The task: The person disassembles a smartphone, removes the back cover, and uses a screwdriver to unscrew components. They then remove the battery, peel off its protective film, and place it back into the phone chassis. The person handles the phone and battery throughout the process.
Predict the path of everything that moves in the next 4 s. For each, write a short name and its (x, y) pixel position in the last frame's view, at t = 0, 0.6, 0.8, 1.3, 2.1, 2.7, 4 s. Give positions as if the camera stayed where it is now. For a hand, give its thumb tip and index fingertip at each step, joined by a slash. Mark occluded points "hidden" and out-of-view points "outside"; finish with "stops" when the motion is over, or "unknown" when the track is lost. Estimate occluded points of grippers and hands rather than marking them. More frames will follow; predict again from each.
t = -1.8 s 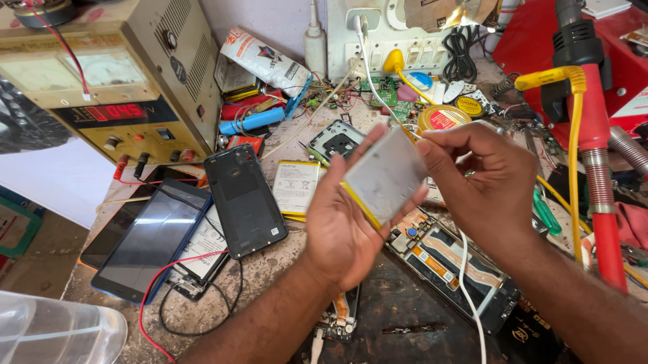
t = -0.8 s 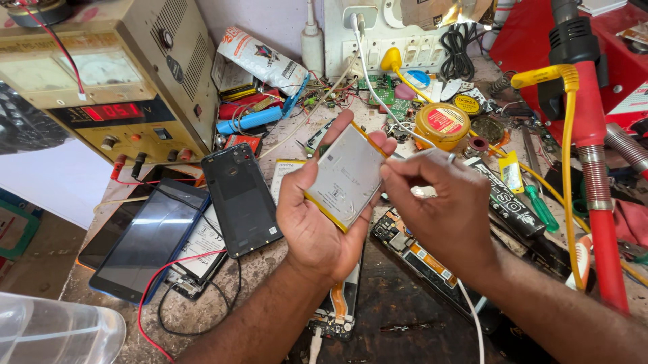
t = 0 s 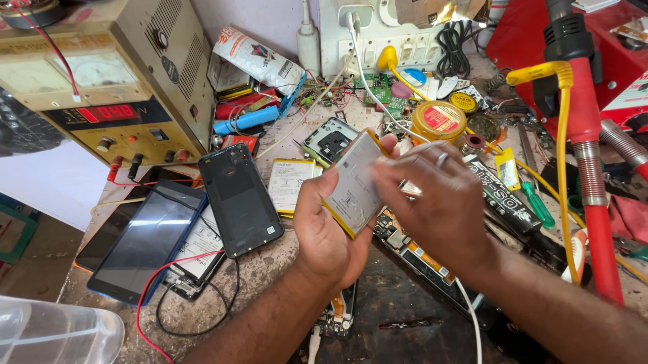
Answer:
silver phone battery with yellow edges: (356, 183) (343, 176) (340, 180) (340, 180) (343, 178) (341, 178) (335, 177)
left hand: (325, 171)/(377, 140) (307, 167)/(345, 129) (307, 167)/(339, 130) (305, 167)/(343, 128) (287, 154)/(348, 128) (290, 153)/(343, 125) (300, 168)/(320, 125)
right hand: (380, 174)/(386, 165) (370, 188)/(374, 183) (361, 200)/(365, 193) (360, 202)/(363, 192) (358, 200)/(362, 193) (356, 209)/(363, 203) (345, 220)/(353, 215)

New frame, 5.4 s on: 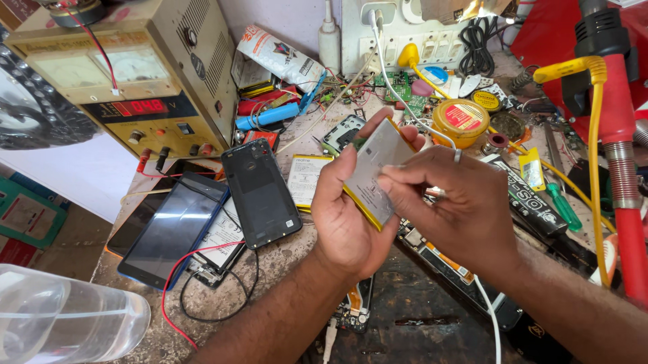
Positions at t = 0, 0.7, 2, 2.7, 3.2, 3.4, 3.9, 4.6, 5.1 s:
silver phone battery with yellow edges: (381, 172) (384, 176) (369, 165) (409, 146) (389, 127) (398, 136) (389, 130) (436, 153) (440, 158)
left hand: (340, 150)/(386, 116) (351, 143)/(405, 121) (327, 140)/(380, 105) (400, 166)/(404, 142) (384, 151)/(381, 133) (397, 161)/(396, 128) (391, 148)/(407, 139) (424, 187)/(431, 163) (433, 207)/(439, 162)
right hand: (387, 185)/(390, 173) (392, 193)/(393, 176) (375, 215)/(379, 203) (438, 149)/(423, 146) (452, 156)/(429, 135) (437, 165)/(425, 148) (402, 193)/(412, 158) (489, 117)/(456, 132) (486, 121)/(454, 131)

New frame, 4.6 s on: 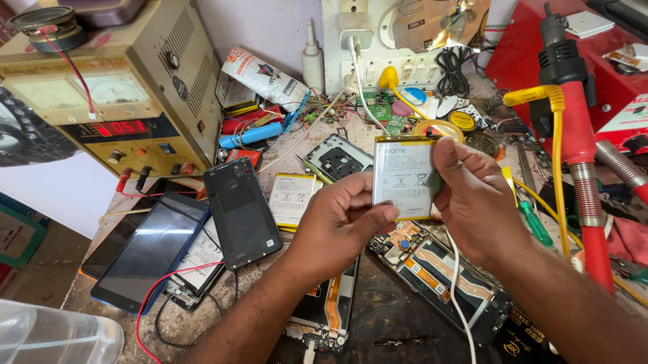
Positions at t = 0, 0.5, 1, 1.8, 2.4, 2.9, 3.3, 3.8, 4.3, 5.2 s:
silver phone battery with yellow edges: (404, 178) (408, 182) (413, 187) (395, 189) (410, 190) (404, 189) (397, 183) (416, 180) (400, 157) (373, 193)
left hand: (393, 211)/(400, 187) (401, 230)/(406, 186) (404, 235)/(410, 182) (373, 163)/(389, 178) (400, 179)/(393, 177) (394, 177)/(392, 177) (399, 199)/(397, 181) (404, 219)/(404, 162) (354, 163)/(363, 153) (328, 155)/(355, 172)
right hand: (451, 145)/(422, 158) (449, 149)/(420, 157) (454, 147)/(428, 152) (432, 149)/(405, 162) (449, 150)/(415, 158) (445, 147)/(408, 158) (435, 148)/(404, 161) (450, 140)/(421, 151) (428, 152)/(416, 142) (388, 213)/(381, 180)

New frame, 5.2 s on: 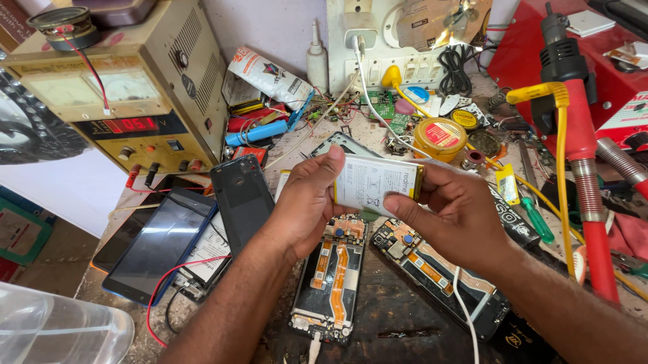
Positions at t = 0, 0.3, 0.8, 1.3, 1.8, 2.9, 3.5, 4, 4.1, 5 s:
silver phone battery with yellow edges: (378, 185) (372, 184) (395, 173) (403, 179) (394, 178) (387, 162) (368, 152) (387, 181) (386, 181) (369, 175)
left hand: (334, 148)/(360, 166) (331, 144)/(359, 167) (378, 171)/(382, 159) (397, 181)/(385, 178) (399, 170)/(394, 164) (358, 166)/(366, 150) (358, 161)/(366, 149) (384, 192)/(391, 177) (381, 190)/(390, 177) (337, 155)/(356, 160)
right hand: (392, 205)/(386, 173) (387, 203)/(383, 175) (441, 147)/(412, 156) (447, 148)/(415, 154) (440, 143)/(409, 158) (424, 150)/(413, 149) (421, 157)/(393, 156) (406, 172)/(398, 181) (407, 169)/(399, 179) (383, 210)/(374, 182)

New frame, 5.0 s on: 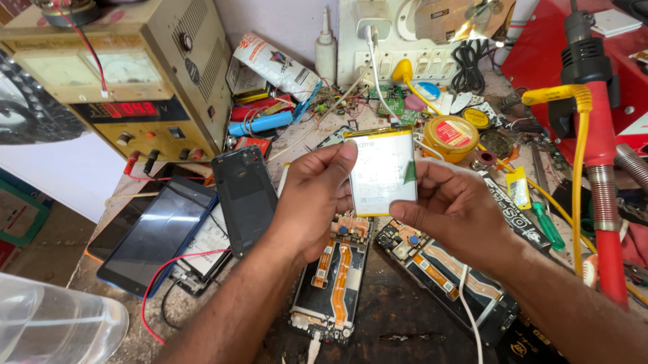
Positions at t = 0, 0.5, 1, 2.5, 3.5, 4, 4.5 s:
silver phone battery with yellow edges: (383, 173) (381, 170) (413, 169) (432, 176) (411, 154) (403, 182) (403, 160)
left hand: (349, 150)/(368, 156) (348, 146)/(369, 154) (407, 203)/(414, 176) (421, 221)/(415, 142) (365, 149)/(382, 140) (358, 154)/(377, 170) (364, 151)/(381, 159)
right hand: (395, 211)/(387, 180) (396, 204)/(386, 176) (451, 141)/(424, 149) (478, 136)/(438, 143) (458, 154)/(447, 135) (423, 187)/(412, 169) (424, 169)/(422, 148)

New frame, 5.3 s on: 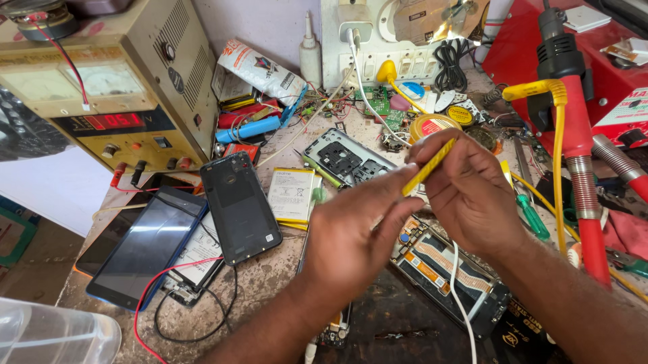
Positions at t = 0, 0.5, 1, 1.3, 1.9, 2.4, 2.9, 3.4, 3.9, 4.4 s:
silver phone battery with yellow edges: (428, 167) (457, 198) (394, 189) (397, 188) (394, 194) (379, 170) (375, 201) (394, 168) (395, 171) (421, 167)
open phone chassis with orange flex cables: (335, 324) (335, 324) (335, 324) (335, 324) (335, 324) (335, 324) (335, 324) (343, 272) (341, 283) (328, 191)
left hand: (419, 202)/(413, 169) (436, 232)/(447, 193) (383, 173)/(387, 161) (386, 203)/(387, 160) (377, 196)/(378, 156) (347, 159)/(356, 153) (362, 180)/(364, 168) (384, 295)/(301, 215) (359, 278)/(311, 240) (304, 163)/(326, 156)
right hand: (466, 147)/(432, 157) (490, 152)/(454, 193) (427, 156)/(407, 155) (433, 155)/(409, 154) (409, 174)/(396, 179) (397, 192)/(389, 176) (386, 203)/(374, 183) (417, 173)/(404, 153) (421, 176)/(408, 155) (400, 203)/(417, 130)

